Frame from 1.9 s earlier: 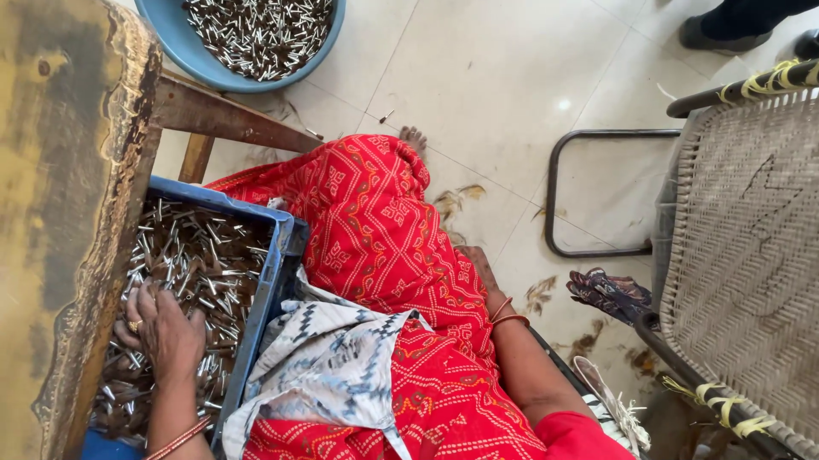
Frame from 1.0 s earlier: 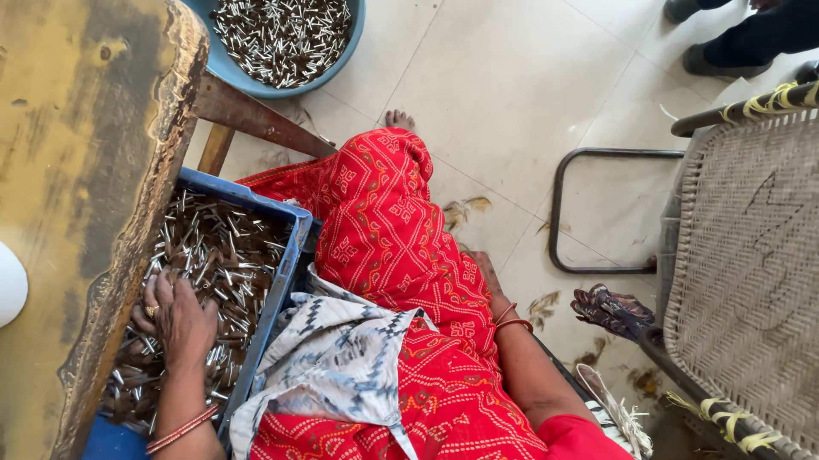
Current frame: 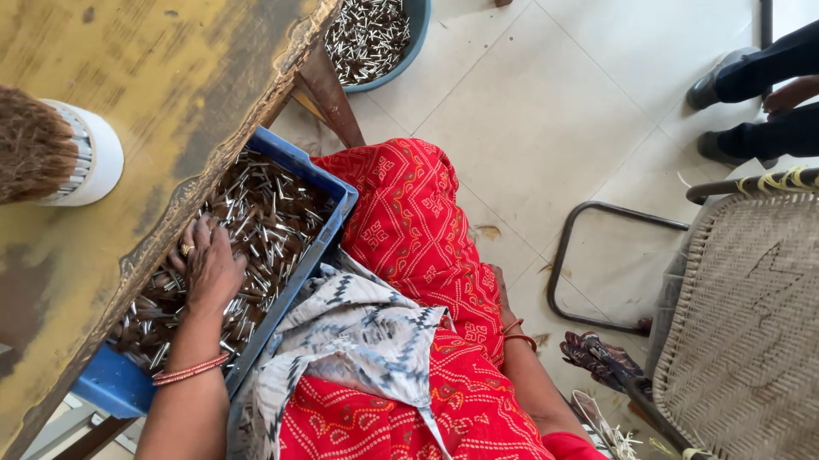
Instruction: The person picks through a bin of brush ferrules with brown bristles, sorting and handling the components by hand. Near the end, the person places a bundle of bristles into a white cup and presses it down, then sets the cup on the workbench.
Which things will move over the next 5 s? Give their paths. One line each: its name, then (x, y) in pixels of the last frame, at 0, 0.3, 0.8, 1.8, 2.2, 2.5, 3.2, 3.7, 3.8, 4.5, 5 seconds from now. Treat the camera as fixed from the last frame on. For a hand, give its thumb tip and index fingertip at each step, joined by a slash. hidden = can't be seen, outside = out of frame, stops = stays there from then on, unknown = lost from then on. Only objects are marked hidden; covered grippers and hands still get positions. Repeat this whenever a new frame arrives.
left hand: (246, 259)/(222, 228) (245, 258)/(220, 231) (246, 261)/(220, 228) (246, 263)/(231, 231) (240, 261)/(221, 233) (244, 264)/(222, 239) (249, 286)/(235, 274) unknown
right hand: (466, 279)/(473, 273) (461, 274)/(467, 276) (463, 276)/(471, 274) (464, 251)/(466, 249) (483, 223)/(481, 233) (466, 221)/(465, 225) (417, 152)/(417, 141) (415, 158)/(413, 146) (419, 164)/(416, 156) (399, 149)/(393, 149) (310, 327)/(312, 323)

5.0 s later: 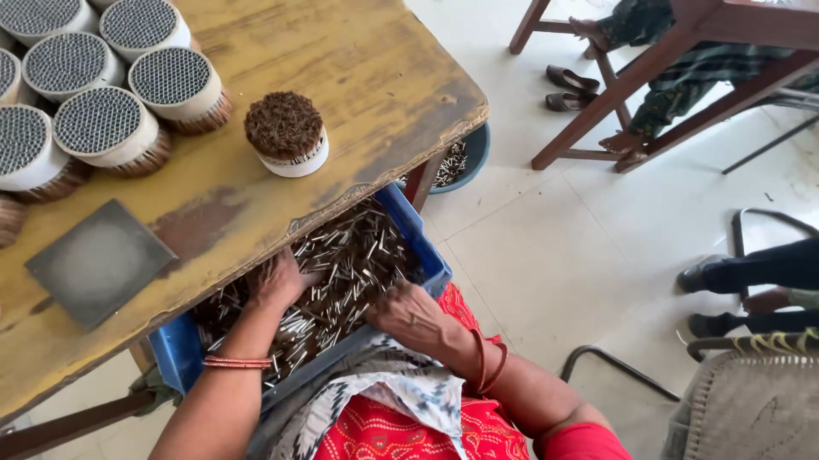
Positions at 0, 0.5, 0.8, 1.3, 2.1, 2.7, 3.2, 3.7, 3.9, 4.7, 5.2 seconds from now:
bunch of metal ferrules with brown bristles: hidden hidden (349, 245) (344, 235) (339, 235) (344, 236) (356, 247) (364, 253) (349, 239) (346, 241) (353, 257)
left hand: (321, 276)/(283, 225) (346, 279)/(350, 254) (358, 274)/(349, 242) (340, 229)/(362, 235) (352, 238)/(354, 234) (353, 236)/(366, 240) (371, 254)/(378, 251) (372, 259)/(371, 245) (363, 235)/(377, 233) (363, 248)/(369, 239) (372, 265)/(382, 249)
right hand: (383, 317)/(386, 315) (316, 294)/(313, 276) (338, 261)/(346, 227) (343, 262)/(337, 246) (340, 262)/(345, 252) (350, 273)/(341, 262) (372, 253)/(360, 246) (346, 274)/(343, 257) (367, 252)/(361, 244) (348, 270)/(337, 261) (325, 308)/(313, 253)

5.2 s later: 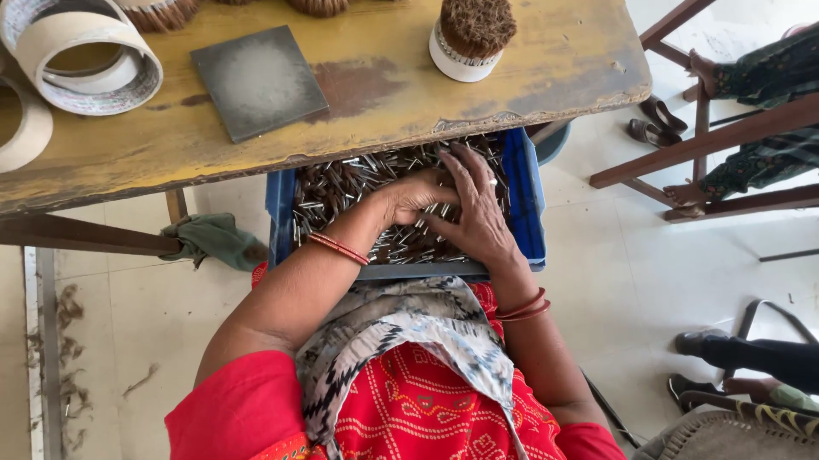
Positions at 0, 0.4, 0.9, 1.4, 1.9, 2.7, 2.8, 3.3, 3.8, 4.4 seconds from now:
bunch of metal ferrules with brown bristles: (443, 187) (434, 172) (432, 167) (446, 173) (448, 192) (442, 180) (443, 170) (449, 182) (455, 176) (456, 164)
left hand: (463, 200)/(471, 190) (448, 157)/(456, 162) (457, 169)/(451, 170) (461, 172)/(464, 172) (457, 192)/(456, 186) (461, 193)/(466, 185) (453, 184)/(462, 177) (469, 206)/(476, 190) (464, 193)/(465, 179) (475, 166)/(474, 163)
right hand: (426, 218)/(447, 156) (431, 221)/(432, 185) (444, 198)/(449, 176) (478, 181)/(474, 167) (459, 187)/(457, 169) (442, 208)/(449, 159) (442, 205)/(446, 168) (434, 218)/(456, 150) (469, 184)/(471, 165) (485, 185)/(484, 174)

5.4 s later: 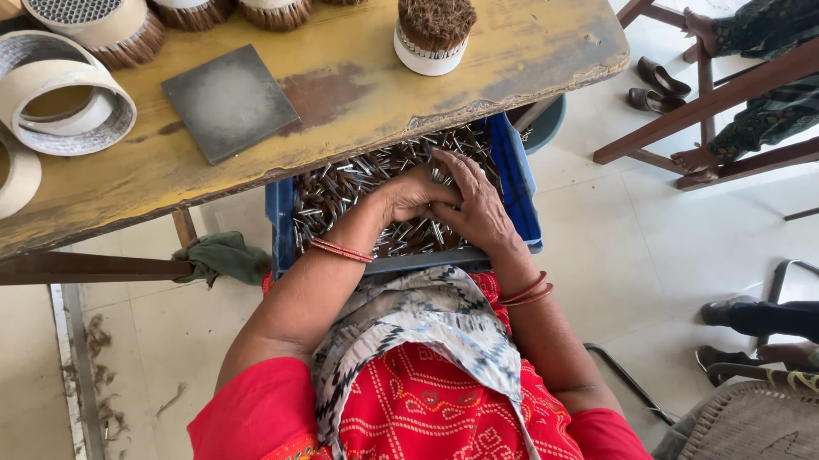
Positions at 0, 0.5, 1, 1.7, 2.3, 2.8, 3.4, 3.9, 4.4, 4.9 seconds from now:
bunch of metal ferrules with brown bristles: (439, 175) (426, 163) (437, 170) (431, 160) (443, 171) (452, 183) (437, 172) (440, 183) (451, 171) (457, 173)
left hand: (460, 199)/(467, 172) (434, 150)/(440, 147) (456, 184)/(457, 169) (450, 171)/(450, 149) (458, 168)/(462, 160) (458, 199)/(467, 125) (457, 176)/(457, 161) (460, 198)/(470, 185) (454, 190)/(453, 134) (441, 167)/(439, 166)
right hand: (427, 210)/(436, 149) (428, 201)/(420, 188) (457, 167)/(458, 146) (450, 177)/(456, 162) (479, 160)/(480, 154) (456, 172)/(458, 163) (436, 195)/(456, 155) (435, 200)/(436, 136) (446, 189)/(453, 158) (467, 176)/(466, 168)

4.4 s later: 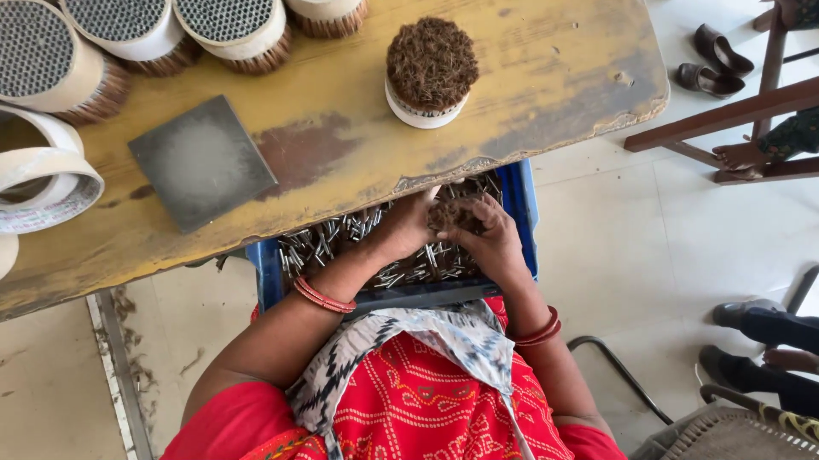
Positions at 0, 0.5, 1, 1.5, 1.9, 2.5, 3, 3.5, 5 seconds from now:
white cup packed with brown bristles: (430, 72) (430, 72) (430, 72) (455, 33) (452, 46) (453, 53) (458, 56) (448, 49) (437, 34)
bunch of metal ferrules with brown bristles: (449, 216) (459, 231) (578, 61) (499, 9) stops
left hand: (453, 230)/(455, 172) (437, 216)/(435, 215) (573, 120)/(559, 35) (461, 113)/outside (446, 115)/outside (456, 124)/outside (460, 129)/outside (459, 111)/outside (457, 77)/outside
right hand: (442, 235)/(453, 200) (467, 217)/(467, 209) (459, 214)/(462, 205) (440, 191)/(439, 184) (441, 86)/(432, 67) (447, 97)/(435, 79) (459, 82)/(447, 70) (402, 129)/outside outside

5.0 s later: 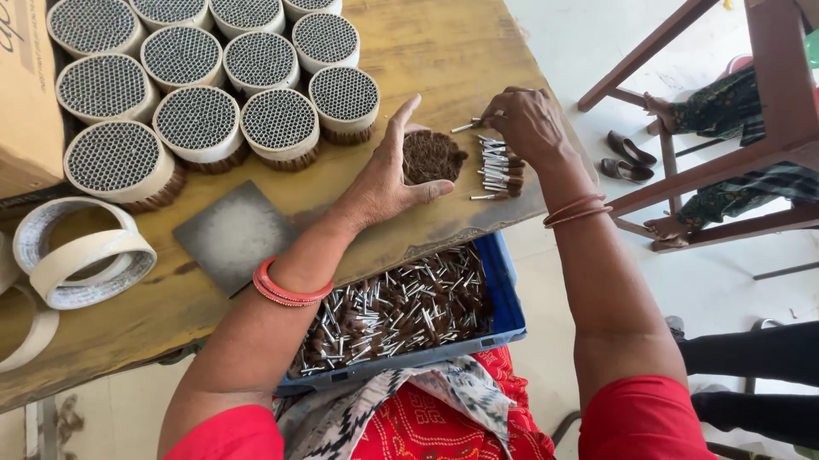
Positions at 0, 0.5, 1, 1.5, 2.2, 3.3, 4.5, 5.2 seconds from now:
white cup packed with brown bristles: (430, 160) (428, 161) (430, 171) (433, 162) (423, 158) (428, 169) (432, 178) (418, 189)
single metal ferrule with brown bristles: (494, 115) (505, 101) (479, 103) (442, 184) hidden hidden hidden hidden
single metal ferrule with brown bristles: (468, 125) (468, 125) (479, 110) (433, 188) hidden hidden hidden hidden
left hand: (452, 191)/(410, 94) (448, 175)/(411, 95) (446, 214)/(421, 98) (443, 209)/(429, 98) (446, 200)/(412, 89) (447, 215)/(402, 92) (424, 213)/(417, 131) (384, 221)/(405, 149)
right hand: (488, 122)/(484, 117) (504, 106)/(505, 101) (477, 114)/(482, 109) (454, 189)/(447, 178) (413, 207)/(437, 116) (406, 223)/(418, 118) (430, 225)/(441, 141) (418, 229)/(418, 143)

